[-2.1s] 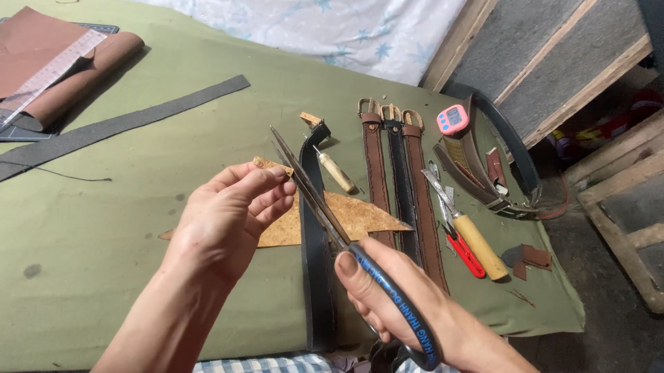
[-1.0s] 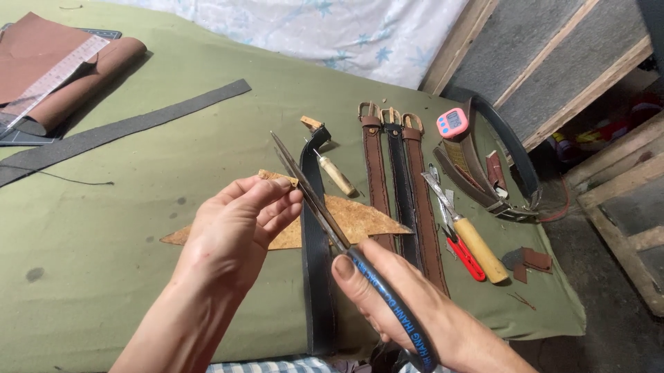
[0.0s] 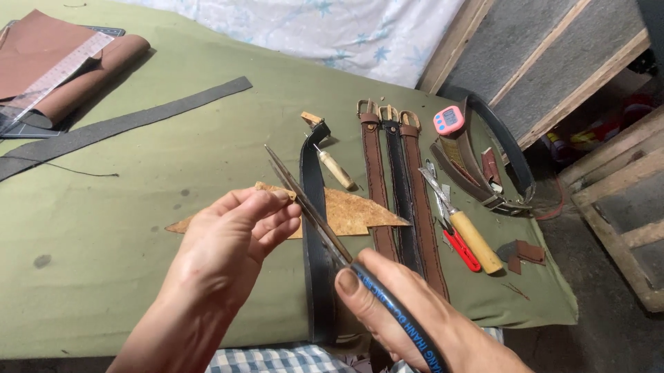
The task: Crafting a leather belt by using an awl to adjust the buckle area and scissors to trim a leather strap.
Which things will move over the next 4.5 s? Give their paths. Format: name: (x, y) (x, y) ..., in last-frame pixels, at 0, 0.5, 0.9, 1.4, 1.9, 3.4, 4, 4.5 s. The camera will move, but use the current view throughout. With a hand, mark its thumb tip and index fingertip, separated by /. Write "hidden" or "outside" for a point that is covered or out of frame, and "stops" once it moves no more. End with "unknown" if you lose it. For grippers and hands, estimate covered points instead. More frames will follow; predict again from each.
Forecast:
large scissors with black and blue handles: (348, 261) (360, 261) (360, 261) (379, 235) (363, 256) (357, 250) stops
small tan leather strip: (275, 190) (298, 194) (298, 192) (296, 172) (298, 163) (314, 164) stops
left hand: (271, 188)/(267, 198) (293, 195)/(286, 198) (291, 189)/(289, 197) (295, 177)/(288, 172) (292, 174)/(285, 165) (305, 186)/(301, 176) (311, 183)/(304, 173) (309, 181)/(304, 175)
right hand: (355, 341)/(344, 276) (344, 266)/(375, 297) (360, 316)/(365, 267) (382, 234)/(364, 279) (353, 270)/(375, 305) (349, 262)/(372, 287) (345, 263)/(366, 286) (345, 266)/(368, 276)

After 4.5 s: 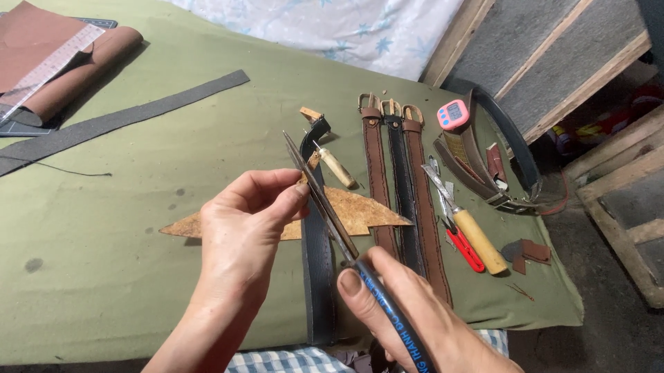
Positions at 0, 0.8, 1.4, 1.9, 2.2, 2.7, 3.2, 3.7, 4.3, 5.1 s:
large scissors with black and blue handles: (353, 258) (354, 264) (357, 270) (354, 270) (359, 269) (353, 272) (352, 271) (355, 262) (352, 266) (362, 271)
small tan leather strip: (309, 168) (312, 172) (318, 173) (311, 173) (310, 175) (309, 185) (307, 178) (317, 169) (313, 175) (313, 181)
left hand: (305, 185)/(300, 178) (307, 188)/(302, 184) (310, 186)/(307, 183) (299, 182)/(299, 182) (294, 189)/(283, 182) (284, 190)/(267, 176) (282, 186)/(266, 171) (290, 177)/(289, 170) (294, 179)/(282, 183) (286, 187)/(246, 182)
right hand: (344, 275)/(368, 284) (358, 353)/(350, 272) (349, 293)/(376, 255) (339, 291)/(371, 307) (351, 290)/(369, 308) (362, 305)/(378, 257) (350, 296)/(380, 289) (347, 282)/(375, 301) (341, 292)/(368, 302) (373, 317)/(378, 251)

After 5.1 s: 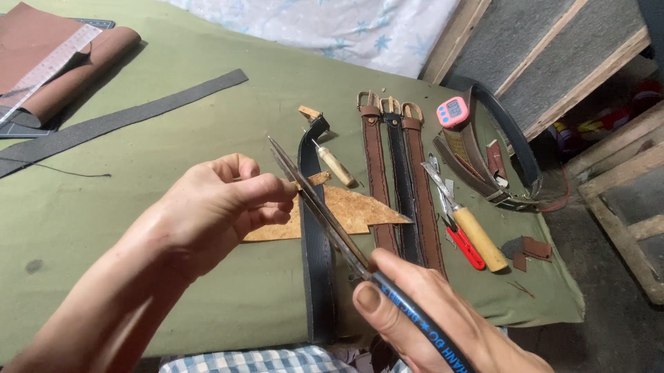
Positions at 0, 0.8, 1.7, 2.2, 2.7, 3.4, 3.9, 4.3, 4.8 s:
large scissors with black and blue handles: (363, 270) (378, 278) (381, 278) (361, 262) (348, 266) stops
small tan leather strip: (313, 180) (352, 188) stops
tiny round tan leather piece with a hole: hidden hidden (268, 175) (269, 173) (283, 174) (294, 180) (296, 183) stops
left hand: (286, 187)/(246, 182) (310, 198)/(312, 186) (268, 184)/(267, 169) (268, 181)/(267, 172) (280, 181)/(282, 172) (295, 185)/(295, 176) (297, 189)/(297, 178) (295, 189)/(293, 180) (292, 188)/(298, 199)
right hand: (375, 316)/(379, 250) (369, 290)/(398, 322) (367, 285)/(396, 323) (348, 273)/(373, 313) (339, 282)/(361, 317) (325, 275)/(354, 300) (295, 286)/(323, 227) (330, 353)/(319, 256) (350, 292)/(371, 256)

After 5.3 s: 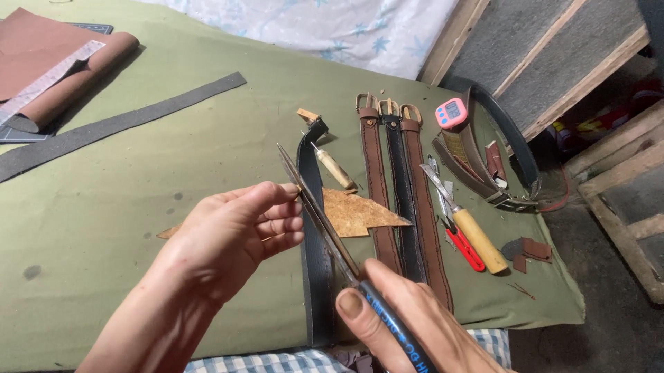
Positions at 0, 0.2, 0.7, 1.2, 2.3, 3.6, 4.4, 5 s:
tiny round tan leather piece with a hole: (298, 189) (298, 188) (291, 191) (291, 169) (297, 180) (296, 184) (301, 191) (298, 192)
left hand: (285, 190)/(298, 195) (280, 184)/(297, 193) (284, 190)/(292, 195) (287, 172)/(291, 175) (287, 185)/(297, 186) (288, 186)/(295, 191) (294, 193)/(298, 199) (287, 195)/(294, 200)
right hand: (349, 297)/(373, 256) (347, 298)/(371, 255) (340, 297)/(371, 313) (345, 280)/(358, 309) (350, 288)/(368, 250) (358, 296)/(375, 254) (357, 296)/(375, 262) (373, 349)/(349, 278)

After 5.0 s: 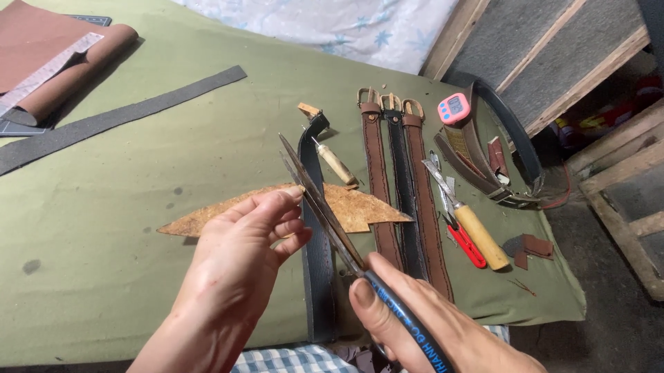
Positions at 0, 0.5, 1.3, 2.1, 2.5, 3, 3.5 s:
large scissors with black and blue handles: (359, 269) (357, 267) (357, 269) (369, 254) (372, 128) (367, 125) (317, 124)
tiny round tan leather piece with a hole: (301, 189) (300, 189) (300, 191) (299, 181) (316, 178) (309, 181) (282, 183)
left hand: (289, 191)/(297, 197) (289, 194)/(299, 200) (288, 195)/(301, 201) (293, 185)/(301, 186) (308, 179)/(316, 190) (286, 187)/(306, 185) (226, 118)/(310, 98)
right hand: (376, 346)/(353, 276) (378, 364)/(350, 291) (366, 345)/(348, 272) (361, 275)/(370, 270) (323, 180)/(358, 159) (313, 176)/(343, 168) (281, 173)/(323, 150)

